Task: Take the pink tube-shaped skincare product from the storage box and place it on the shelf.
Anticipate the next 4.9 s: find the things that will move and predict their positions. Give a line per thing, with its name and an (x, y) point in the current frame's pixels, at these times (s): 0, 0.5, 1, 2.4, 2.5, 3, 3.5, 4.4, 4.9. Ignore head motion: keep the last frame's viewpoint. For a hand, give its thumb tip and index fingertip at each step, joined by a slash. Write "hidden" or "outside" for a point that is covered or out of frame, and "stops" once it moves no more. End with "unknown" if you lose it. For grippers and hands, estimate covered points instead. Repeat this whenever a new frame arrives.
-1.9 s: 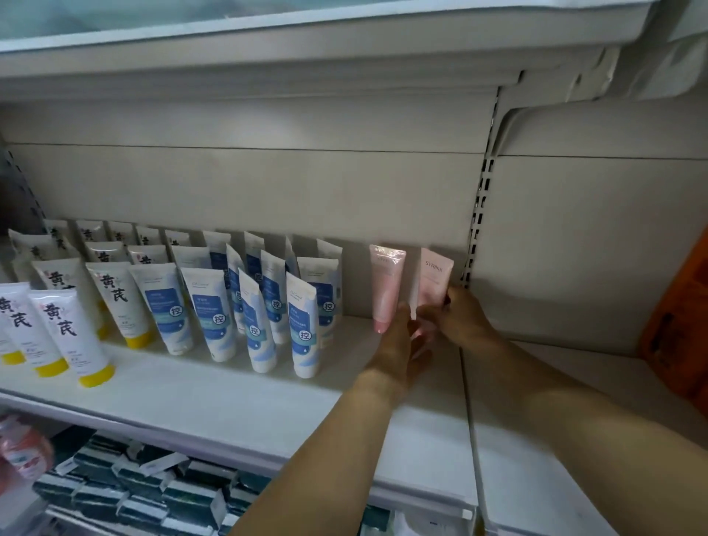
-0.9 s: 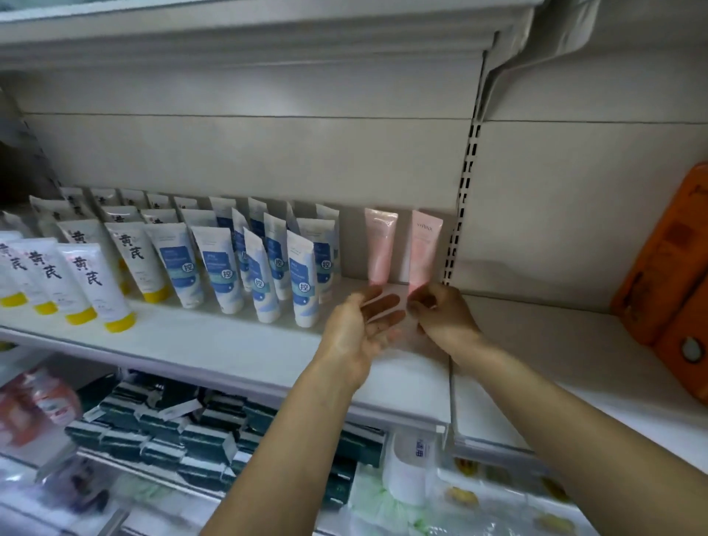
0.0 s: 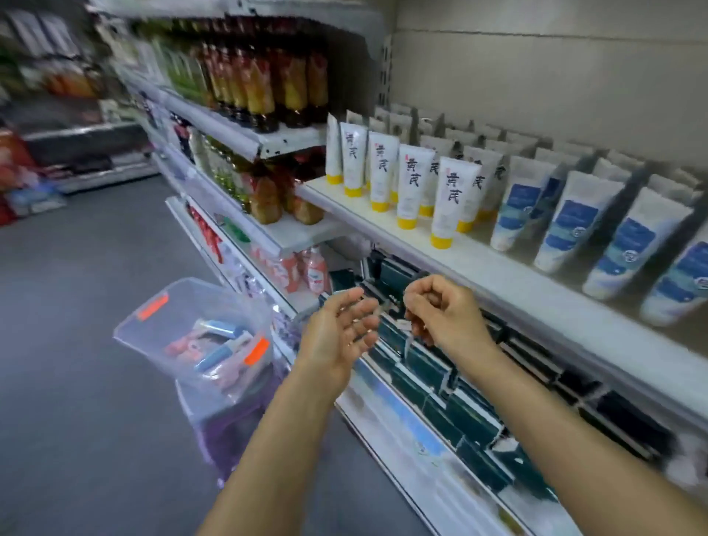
pink skincare tube: hidden hidden hidden (183, 338) (185, 334) (193, 296) (170, 284) (287, 288) (396, 296)
pink skincare tube: hidden hidden hidden (175, 355) (176, 350) (170, 328) (153, 309) (252, 283) (351, 281)
left hand: (354, 296)/(367, 294) (169, 327)/(180, 324) (138, 315)/(147, 312) (182, 366)/(180, 365) (180, 363)/(178, 363) (178, 329)/(173, 334) (173, 300)/(179, 298) (282, 296)/(278, 286) (382, 289)/(378, 281)
right hand: (408, 298)/(407, 301) (243, 322)/(237, 321) (208, 303)/(206, 303) (186, 346)/(191, 342) (189, 340)/(192, 335) (197, 302)/(204, 292) (181, 293)/(193, 284) (292, 300)/(297, 302) (397, 299)/(386, 316)

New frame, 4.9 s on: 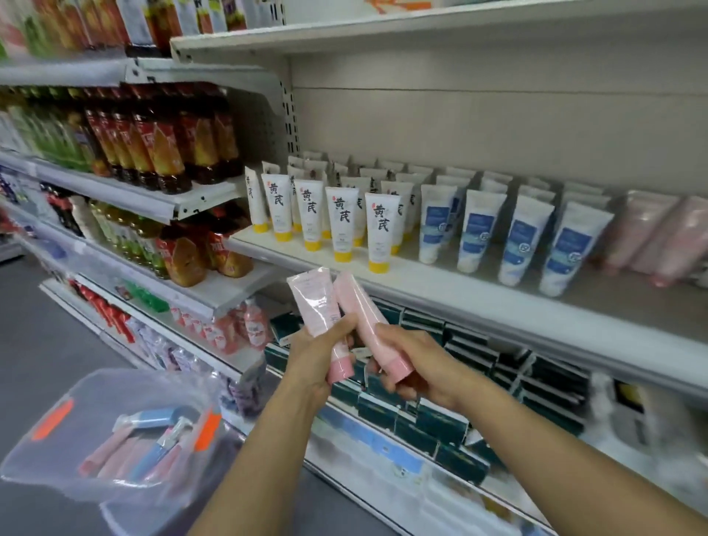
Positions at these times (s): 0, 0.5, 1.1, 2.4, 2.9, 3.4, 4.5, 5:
pink skincare tube: (371, 325) (504, 298) outside outside outside outside stops
pink skincare tube: (322, 322) (454, 292) (669, 282) (678, 279) (680, 279) (704, 285) (647, 250) (627, 247)
left hand: (355, 321)/(346, 315) (493, 297)/(474, 284) outside/(682, 284) outside/(695, 282) outside/(695, 282) (696, 259)/outside (638, 262)/(625, 252) (639, 281)/(649, 274)
right hand: (373, 327)/(365, 346) (509, 320)/(498, 304) outside outside outside outside (631, 277)/(629, 253) (612, 273)/(612, 254)

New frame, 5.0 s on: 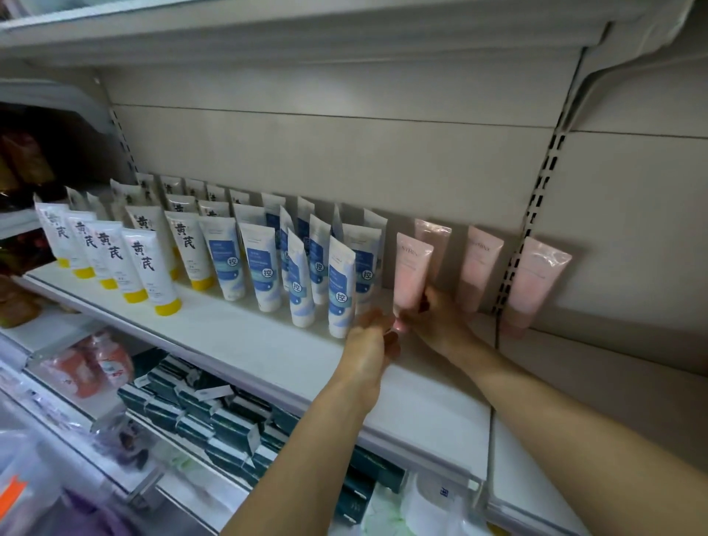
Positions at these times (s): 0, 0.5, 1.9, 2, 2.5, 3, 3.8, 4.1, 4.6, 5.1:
left hand: (393, 323)/(395, 316) (385, 326)/(391, 320) outside outside outside outside outside outside outside outside
right hand: (395, 310)/(404, 287) (408, 314)/(416, 300) outside outside outside outside outside outside outside outside

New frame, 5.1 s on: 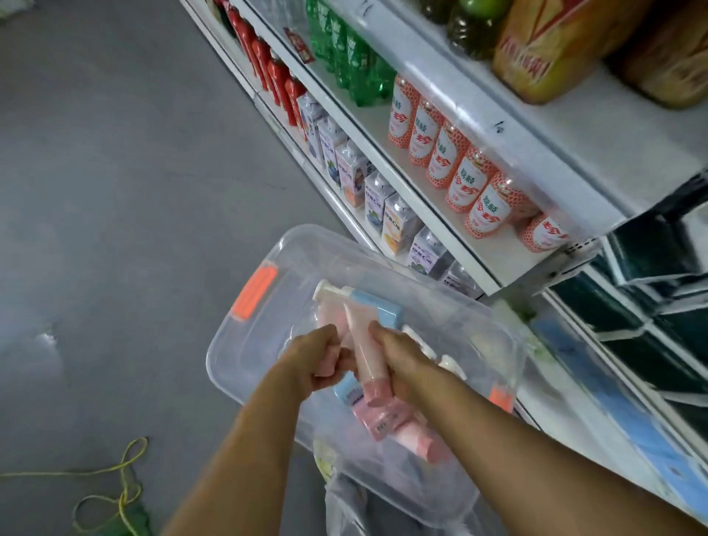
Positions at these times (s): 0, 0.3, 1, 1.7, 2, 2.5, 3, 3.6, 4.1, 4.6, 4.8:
pink skincare tube: (367, 353) (402, 355) outside hidden hidden hidden hidden hidden hidden hidden hidden
pink skincare tube: (330, 332) (340, 332) (487, 459) hidden hidden hidden hidden hidden hidden hidden hidden
left hand: (338, 344)/(343, 345) (375, 344)/(370, 349) (633, 531)/(574, 479) unknown
right hand: (370, 326)/(359, 335) (390, 318)/(381, 345) outside unknown

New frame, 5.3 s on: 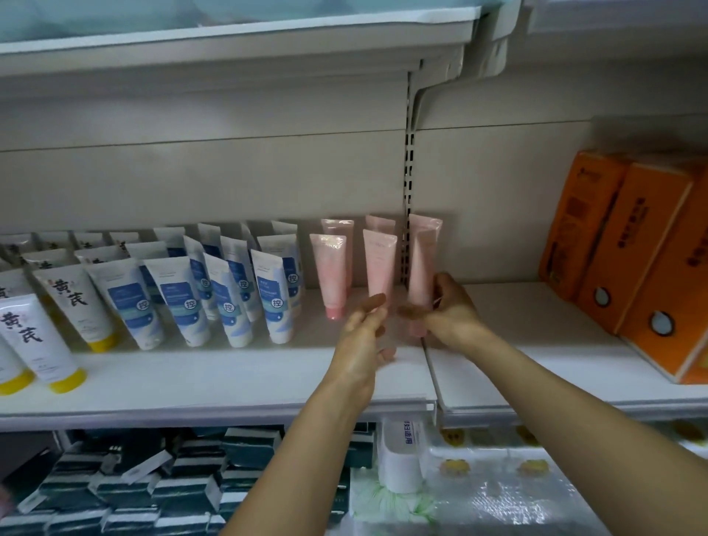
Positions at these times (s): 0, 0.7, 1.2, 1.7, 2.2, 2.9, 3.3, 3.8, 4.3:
pink skincare tube: (420, 281) (427, 268) (427, 267) (426, 269) (426, 269) hidden hidden hidden hidden
left hand: (384, 308)/(387, 296) (365, 314)/(374, 308) (354, 316)/(364, 310) (333, 326)/(342, 317) (123, 426)/(139, 415) outside unknown
right hand: (392, 306)/(416, 286) (405, 303)/(428, 281) (406, 309)/(433, 290) (415, 293)/(423, 292) (215, 365)/(210, 368) outside outside outside outside

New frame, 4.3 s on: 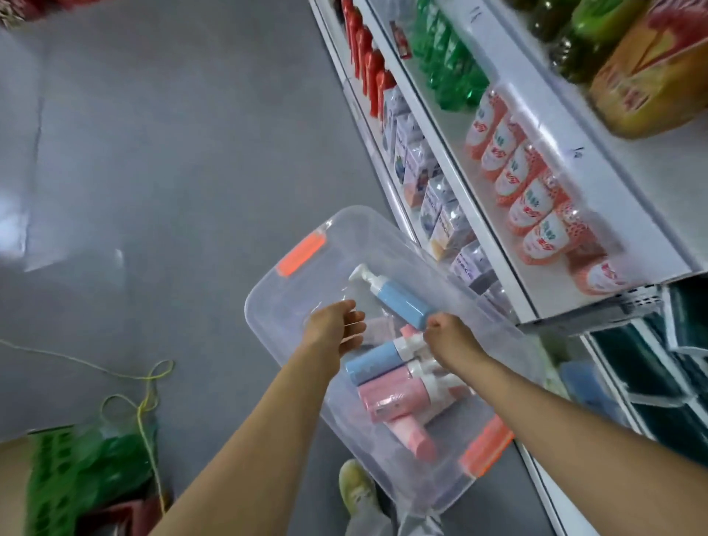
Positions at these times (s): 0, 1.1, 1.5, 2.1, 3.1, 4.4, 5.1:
pink skincare tube: (375, 330) (365, 322) (338, 322) (340, 318) (351, 331) outside hidden
pink skincare tube: (409, 332) hidden hidden (404, 335) (388, 308) hidden hidden
blue pump bottle: (398, 300) (387, 290) (385, 289) (334, 314) stops
left hand: (351, 307)/(358, 307) (353, 341)/(348, 317) (350, 318)/(336, 325) (343, 319)/(342, 322) (379, 342)/(376, 339) unknown
right hand: (428, 330)/(425, 337) (406, 324)/(402, 306) (386, 294)/(370, 272) (406, 324)/(406, 320) (409, 288)/(417, 283) unknown

